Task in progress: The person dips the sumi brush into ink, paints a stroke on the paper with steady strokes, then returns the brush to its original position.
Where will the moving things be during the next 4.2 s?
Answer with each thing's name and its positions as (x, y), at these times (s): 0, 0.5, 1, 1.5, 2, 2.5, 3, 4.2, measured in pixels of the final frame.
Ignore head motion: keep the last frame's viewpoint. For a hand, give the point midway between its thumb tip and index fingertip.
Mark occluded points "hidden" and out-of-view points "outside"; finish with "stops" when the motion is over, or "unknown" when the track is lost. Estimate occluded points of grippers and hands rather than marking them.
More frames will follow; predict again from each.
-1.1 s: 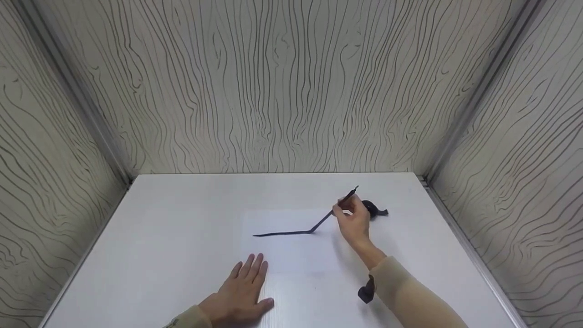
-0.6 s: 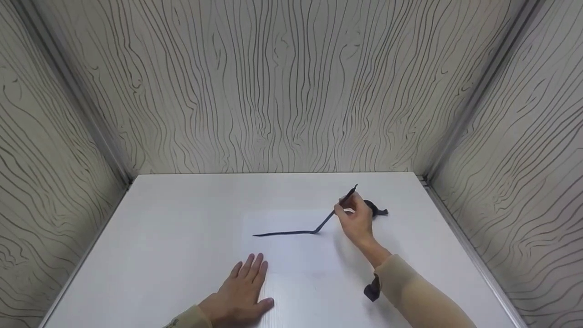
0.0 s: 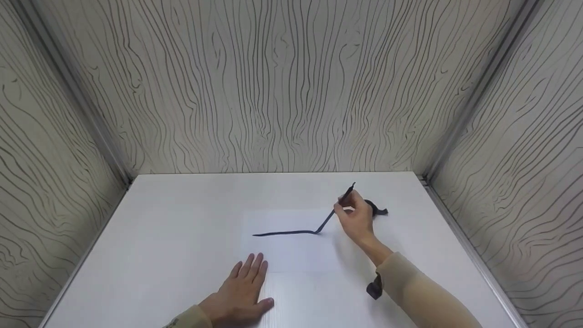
black sumi brush: (336, 208) (338, 207) (349, 197) (370, 185) (381, 186) (377, 199) (381, 207) (381, 232)
right hand: (344, 210) (346, 208) (358, 197) (380, 188) (387, 192) (384, 207) (384, 220) (386, 248)

